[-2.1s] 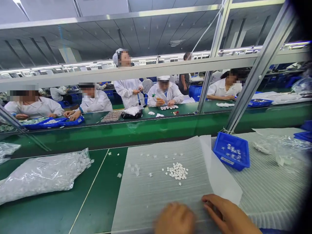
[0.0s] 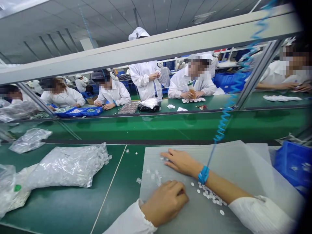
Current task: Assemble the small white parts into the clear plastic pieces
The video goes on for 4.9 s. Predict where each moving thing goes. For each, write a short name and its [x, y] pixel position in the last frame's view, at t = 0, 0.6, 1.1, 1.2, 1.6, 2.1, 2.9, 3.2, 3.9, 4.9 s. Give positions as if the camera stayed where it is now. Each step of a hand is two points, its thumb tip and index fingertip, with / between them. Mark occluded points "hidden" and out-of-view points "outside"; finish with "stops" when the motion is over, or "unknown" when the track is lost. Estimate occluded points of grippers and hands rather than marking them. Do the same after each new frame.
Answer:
clear plastic piece with white button: [175, 183] [173, 178] [169, 173] [170, 175] [187, 206] outside outside hidden outside outside
bunch of clear pieces with white inserts: [163, 158] [182, 158] [182, 157] [192, 156] [204, 199] outside outside hidden hidden outside
left hand: [185, 200]/[185, 201] [176, 183]/[174, 175] [172, 177]/[169, 171] [173, 177]/[169, 171] [190, 209]/[188, 200] outside outside unknown
right hand: [166, 163]/[162, 155] [182, 160]/[183, 159] [185, 158]/[185, 158] [192, 158]/[192, 157] [203, 198]/[198, 203] outside outside unknown

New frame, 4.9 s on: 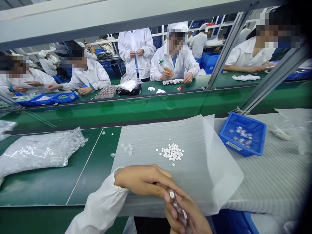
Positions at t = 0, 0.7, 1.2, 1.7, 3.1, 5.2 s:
clear plastic piece with white button: [172, 194] [180, 188] hidden hidden outside [132, 177]
left hand: [175, 201]/[193, 195] [185, 193]/[181, 187] unknown
right hand: [176, 193]/[168, 200] [205, 182]/[198, 187] [256, 124]/[247, 129] [242, 122]/[239, 123] outside/[241, 223] [215, 171]/[211, 165]

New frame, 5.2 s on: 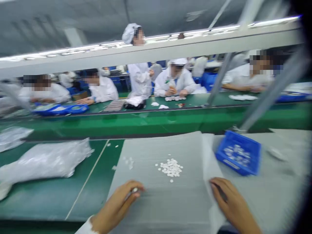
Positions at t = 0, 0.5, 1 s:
left hand: [136, 197]/[143, 193] [121, 198]/[121, 202] [116, 191]/[118, 197]

